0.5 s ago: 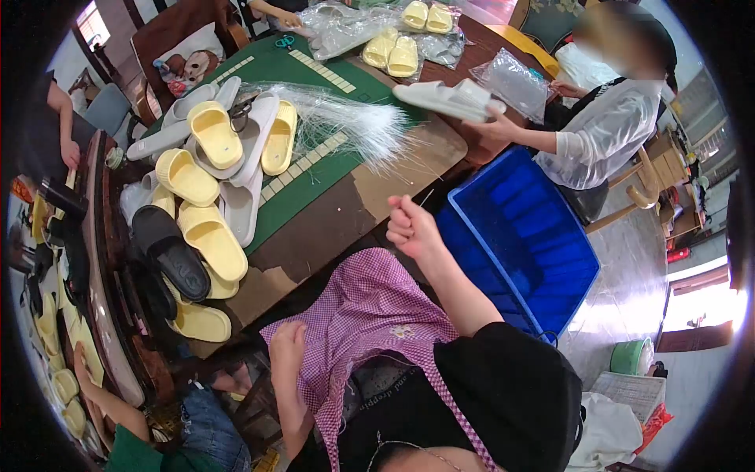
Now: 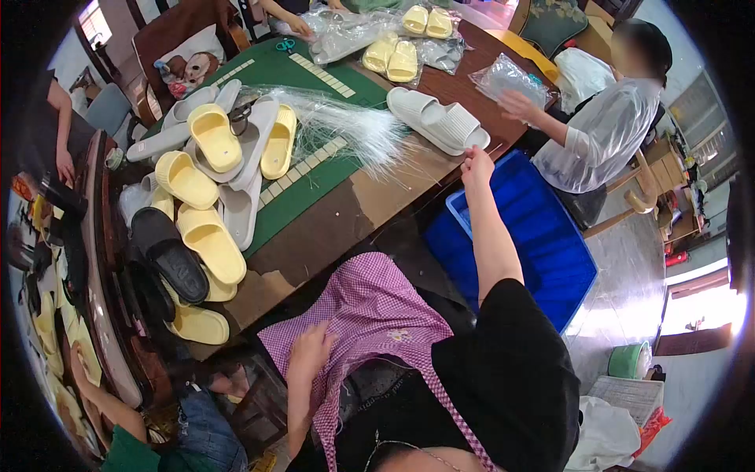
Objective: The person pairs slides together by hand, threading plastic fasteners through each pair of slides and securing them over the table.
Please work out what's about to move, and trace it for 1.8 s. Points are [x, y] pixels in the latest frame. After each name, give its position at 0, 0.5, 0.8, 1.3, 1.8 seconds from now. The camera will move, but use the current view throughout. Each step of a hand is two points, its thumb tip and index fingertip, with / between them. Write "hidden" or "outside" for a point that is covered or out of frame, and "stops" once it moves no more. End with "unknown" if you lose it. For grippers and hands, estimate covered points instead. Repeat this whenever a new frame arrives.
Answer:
light grey ribbed slide: [448, 126] [442, 120] [407, 125] [273, 311] [270, 323]
light grey ribbed slide: [422, 112] [418, 104] [396, 98] [273, 275] [236, 281]
left hand: [333, 334]/[325, 321] [332, 341]/[323, 329] [317, 322]/[311, 308] [247, 294]/[257, 285] [190, 301]/[194, 294]
right hand: [473, 145]/[471, 145] [464, 133]/[465, 138] [468, 149]/[467, 154] [364, 248]/[364, 255] [412, 209]/[413, 215]

